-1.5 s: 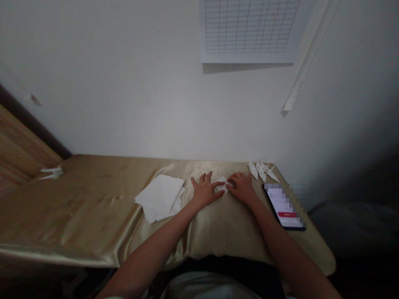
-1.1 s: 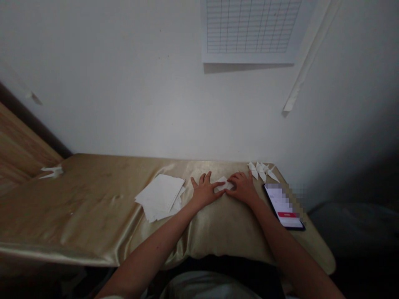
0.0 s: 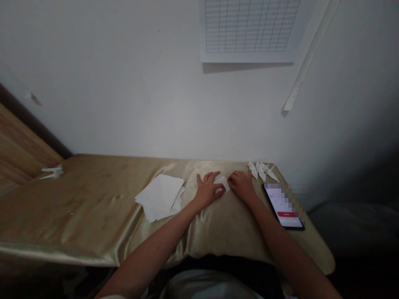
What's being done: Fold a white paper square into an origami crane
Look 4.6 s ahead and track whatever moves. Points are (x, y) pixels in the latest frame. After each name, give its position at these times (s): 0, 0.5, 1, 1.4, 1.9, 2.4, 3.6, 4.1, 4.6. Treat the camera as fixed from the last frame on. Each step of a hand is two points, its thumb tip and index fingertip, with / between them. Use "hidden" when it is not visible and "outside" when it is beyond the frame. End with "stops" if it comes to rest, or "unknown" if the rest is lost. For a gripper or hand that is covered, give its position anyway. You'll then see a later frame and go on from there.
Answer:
left hand: (223, 193)/(224, 190) (224, 193)/(227, 186) (225, 193)/(227, 181) stops
right hand: (230, 180)/(229, 181) (230, 181)/(229, 181) (228, 183)/(228, 181) (230, 180)/(230, 181) (230, 179)/(230, 180) (230, 179)/(229, 181) (225, 187)/(229, 181) (223, 190)/(229, 181) (221, 192)/(228, 181)

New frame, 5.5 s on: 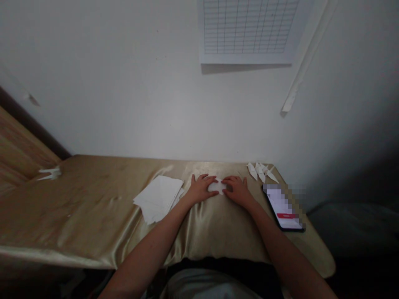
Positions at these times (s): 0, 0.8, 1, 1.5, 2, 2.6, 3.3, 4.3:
left hand: (218, 194)/(219, 182) (214, 191)/(215, 189) (215, 188)/(215, 188) (214, 188)/(215, 187) (215, 186)/(216, 183) (215, 191)/(217, 189) (215, 190)/(217, 189) (218, 187)/(217, 188)
right hand: (225, 190)/(221, 183) (225, 189)/(220, 186) (223, 189)/(221, 188) (223, 190)/(223, 192) (225, 190)/(220, 185) stops

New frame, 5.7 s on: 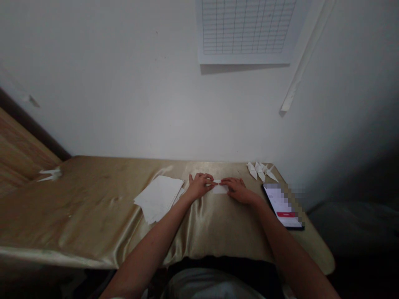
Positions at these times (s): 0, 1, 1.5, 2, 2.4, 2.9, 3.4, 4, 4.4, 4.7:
left hand: (214, 187)/(217, 185) (216, 186)/(217, 185) (217, 185)/(216, 184) (217, 185)/(217, 183) (224, 192)/(219, 183) (224, 192)/(218, 183) (221, 190)/(216, 183) (217, 189)/(217, 182) (214, 187)/(216, 182) (212, 187)/(216, 181)

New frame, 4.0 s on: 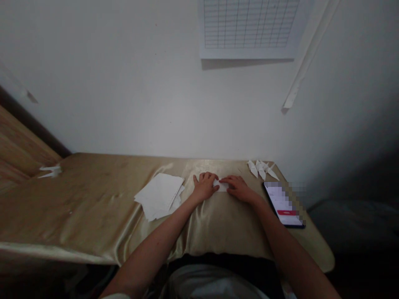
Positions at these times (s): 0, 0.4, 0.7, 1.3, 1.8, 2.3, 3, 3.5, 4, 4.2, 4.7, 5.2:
folded white paper square: (220, 186) (219, 185) (219, 186) (221, 184) (219, 184) (222, 175) (222, 181) (221, 185) stops
left hand: (218, 186)/(218, 180) (214, 185)/(217, 179) (213, 184)/(216, 179) (216, 185)/(216, 181) (216, 186)/(215, 177) (215, 181)/(213, 171) (217, 184)/(219, 183) (219, 187)/(220, 183) (217, 185)/(218, 181) (216, 185)/(217, 182) (220, 193)/(220, 181) (220, 196)/(223, 182)
right hand: (230, 190)/(220, 181) (230, 190)/(220, 182) (230, 190)/(220, 181) (230, 187)/(222, 181) (227, 186)/(225, 178) (231, 179)/(232, 180) (228, 183)/(226, 183) (228, 184)/(224, 181) (236, 185)/(225, 181) (236, 184)/(225, 181) (230, 183)/(226, 184) (229, 183)/(226, 184)

